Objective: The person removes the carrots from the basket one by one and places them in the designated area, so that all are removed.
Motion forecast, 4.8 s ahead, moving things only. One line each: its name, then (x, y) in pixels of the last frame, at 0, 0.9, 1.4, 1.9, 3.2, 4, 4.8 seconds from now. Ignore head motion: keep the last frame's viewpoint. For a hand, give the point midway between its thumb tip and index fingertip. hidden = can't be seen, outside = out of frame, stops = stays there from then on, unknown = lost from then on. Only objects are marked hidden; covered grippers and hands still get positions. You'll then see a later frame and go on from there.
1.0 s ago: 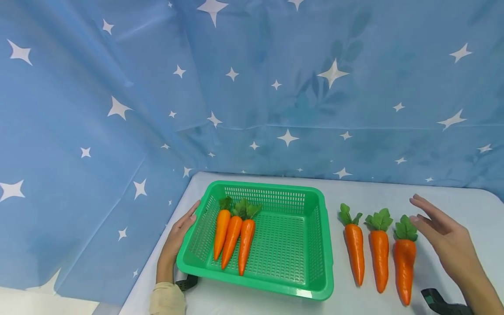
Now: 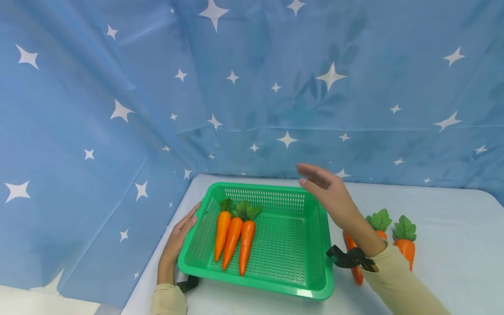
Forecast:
orange carrot with green leaves: (247, 244) (247, 244) (247, 244) (248, 246) (250, 245) (248, 239) (248, 231)
right hand: (304, 173) (255, 187) (247, 204) (245, 216) (246, 229) (245, 224) (246, 214)

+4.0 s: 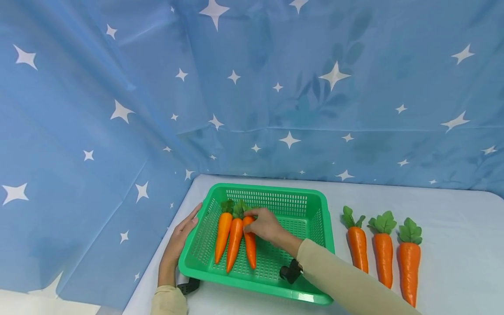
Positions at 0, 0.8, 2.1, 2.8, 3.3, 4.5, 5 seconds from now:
orange carrot with green leaves: (250, 241) (250, 233) (287, 224) (345, 220) (391, 234) hidden (434, 268)
right hand: (247, 225) (247, 215) (288, 200) (346, 193) (391, 206) unknown

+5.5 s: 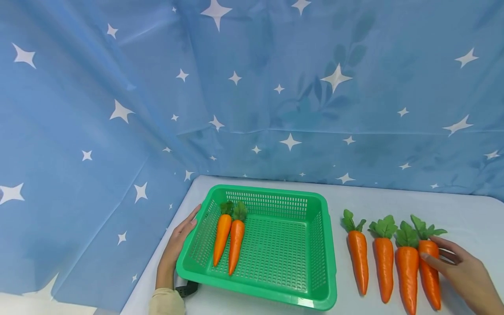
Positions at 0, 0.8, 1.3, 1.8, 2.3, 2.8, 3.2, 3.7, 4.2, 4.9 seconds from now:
right hand: (434, 250) (437, 247) (454, 237) (432, 210) (389, 193) (348, 179) (319, 174) (286, 176) (266, 183) (242, 202)

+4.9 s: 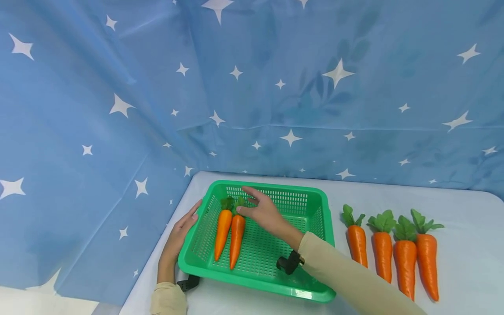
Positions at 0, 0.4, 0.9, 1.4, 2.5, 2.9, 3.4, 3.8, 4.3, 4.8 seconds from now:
orange carrot with green leaves: (236, 239) (236, 239) (236, 239) (239, 240) (236, 235) (233, 229) (235, 223) (237, 222) (245, 218) (258, 219)
right hand: (243, 198) (241, 207) (238, 222) (236, 225) (237, 221) (235, 214) (235, 207) (237, 205) (245, 199) (260, 199)

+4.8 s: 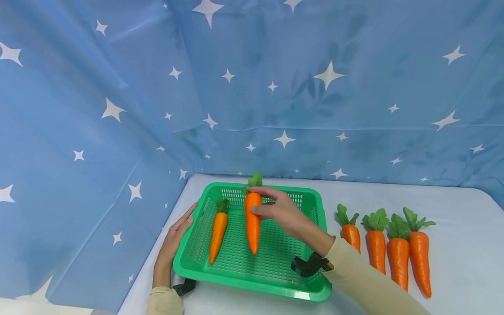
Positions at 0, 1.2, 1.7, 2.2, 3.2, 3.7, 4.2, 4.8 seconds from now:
orange carrot with green leaves: (253, 220) (292, 223) (310, 225) (335, 229) (404, 253) (447, 263) (442, 265) (433, 261)
right hand: (254, 200) (292, 200) (311, 201) (336, 203) (405, 225) (454, 239) (446, 247) (438, 244)

